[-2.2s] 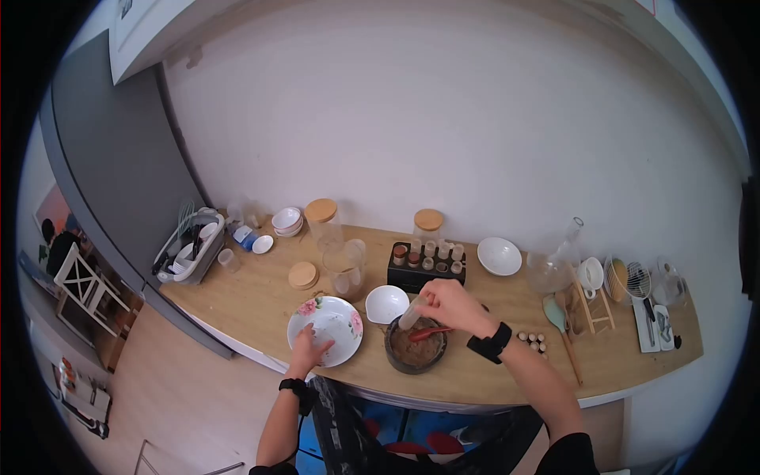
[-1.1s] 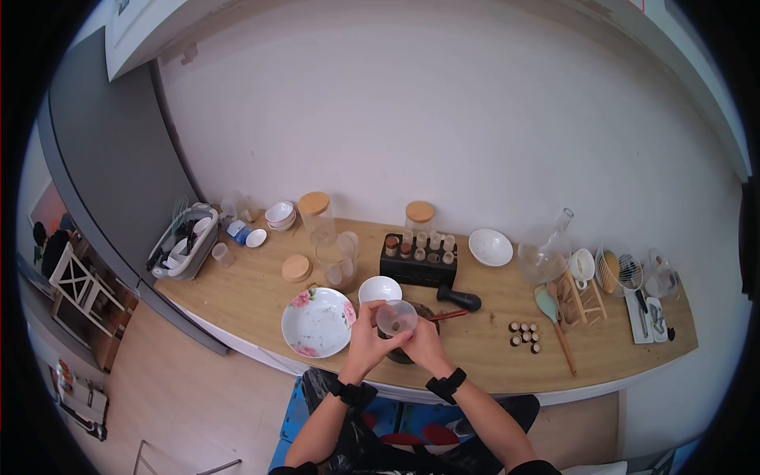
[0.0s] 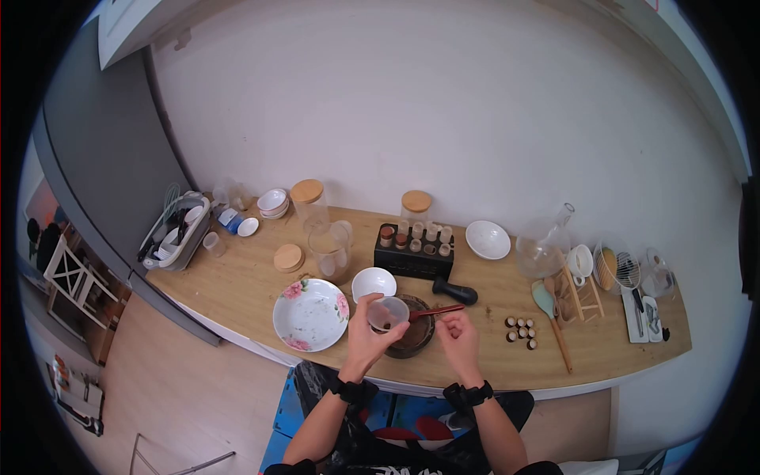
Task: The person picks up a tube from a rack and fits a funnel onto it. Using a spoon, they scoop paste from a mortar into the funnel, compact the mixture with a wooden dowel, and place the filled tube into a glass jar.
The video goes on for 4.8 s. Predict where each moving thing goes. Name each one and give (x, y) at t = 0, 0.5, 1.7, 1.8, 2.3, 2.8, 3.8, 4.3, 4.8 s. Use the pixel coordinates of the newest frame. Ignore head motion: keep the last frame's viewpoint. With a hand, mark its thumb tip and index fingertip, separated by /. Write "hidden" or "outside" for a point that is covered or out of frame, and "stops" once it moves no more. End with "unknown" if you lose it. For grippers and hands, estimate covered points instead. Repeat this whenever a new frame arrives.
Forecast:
red spoon: (435, 311) (434, 314) (440, 317) (442, 316) (440, 301) (408, 309) (430, 301) (443, 326) (437, 327)
right hand: (436, 323)/(444, 318) (437, 311)/(439, 303) (458, 299)/(458, 306) (464, 297)/(464, 304) (471, 275)/(469, 281) (453, 287)/(452, 290) (463, 290)/(461, 290) (434, 312)/(439, 317) (451, 307)/(450, 314)

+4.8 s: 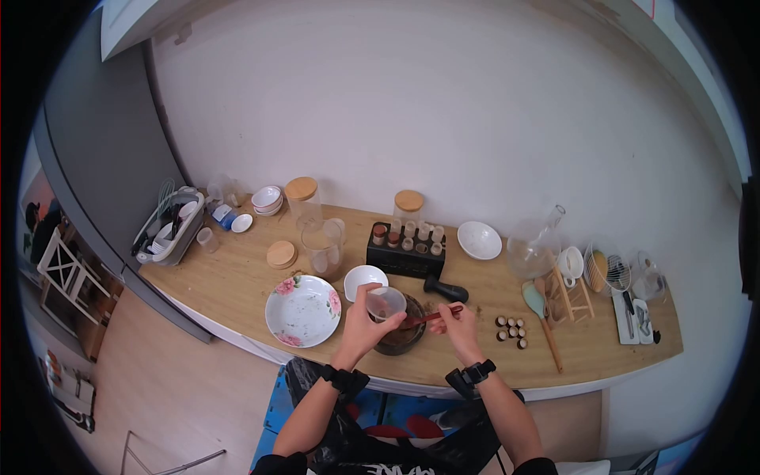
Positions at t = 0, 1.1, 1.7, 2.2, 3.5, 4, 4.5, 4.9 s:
red spoon: (430, 317) (428, 291) (418, 293) (416, 300) (421, 304) (429, 312) (459, 283) (431, 287)
right hand: (442, 305)/(441, 311) (440, 280)/(440, 284) (430, 292)/(428, 290) (424, 301)/(424, 299) (427, 302)/(426, 302) (443, 301)/(440, 307) (477, 270)/(471, 279) (445, 277)/(441, 280)

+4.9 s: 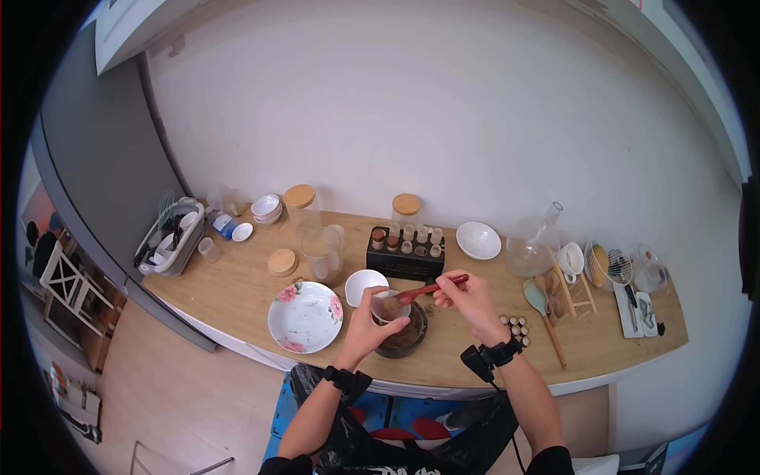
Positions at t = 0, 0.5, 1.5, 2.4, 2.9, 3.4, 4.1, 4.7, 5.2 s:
clear plastic funnel: (389, 306) (391, 308) (390, 310) (386, 302) (381, 298) (385, 304) (320, 304) (312, 318) (309, 320)
clear tube: hidden hidden hidden hidden hidden hidden (393, 320) (395, 294) (387, 291)
red spoon: (430, 289) (421, 287) (416, 303) (450, 279) (428, 317) (422, 319) stops
left hand: (408, 323)/(388, 291) (409, 325)/(388, 292) (410, 324)/(389, 292) (402, 311)/(386, 286) (399, 309)/(384, 283) (402, 323)/(384, 286) (338, 308)/(311, 293) (327, 329)/(297, 312) (324, 331)/(292, 310)
right hand: (443, 278)/(439, 282) (435, 282)/(432, 281) (424, 302)/(424, 301) (466, 276)/(463, 274) (431, 312)/(432, 316) (400, 344)/(412, 340) (384, 328)/(391, 313) (393, 287)/(403, 280) (383, 285)/(393, 278)

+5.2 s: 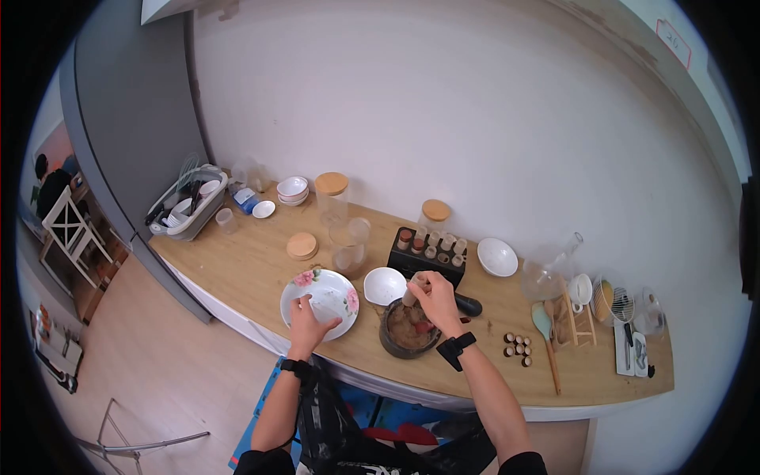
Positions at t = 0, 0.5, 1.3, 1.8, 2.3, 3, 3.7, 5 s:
clear tube: (412, 292) (413, 289) (416, 285) (390, 285) (334, 211) (342, 220) (348, 220) (335, 211)
left hand: (339, 322)/(309, 297) (340, 318)/(312, 296) (392, 286)/(405, 284) (371, 284)/(386, 283) (317, 201)/(314, 205) (342, 214)/(332, 203) (354, 218)/(343, 203) (350, 214)/(337, 209)
right hand: (409, 286)/(419, 280) (408, 292)/(418, 283) (413, 284)/(426, 282) (457, 337)/(455, 334) (459, 343)/(456, 344) stops

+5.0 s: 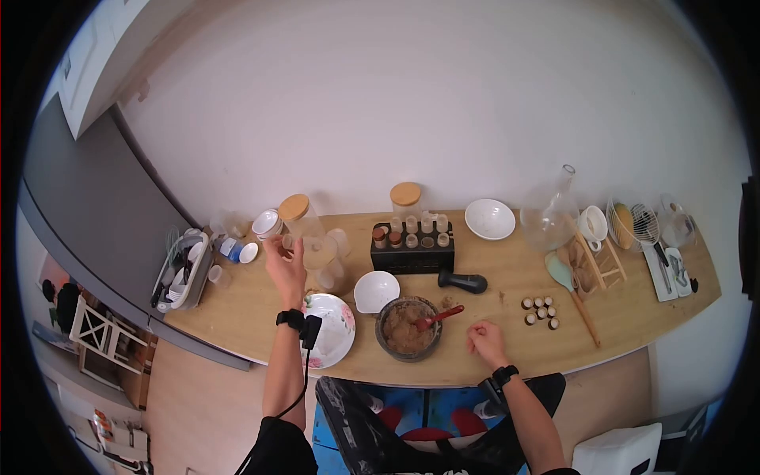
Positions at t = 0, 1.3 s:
clear tube: (286, 242) (343, 249)
left hand: (302, 239)/(288, 239) (325, 257)/(336, 258)
right hand: (471, 330)/(469, 331) (352, 252)/(354, 227)

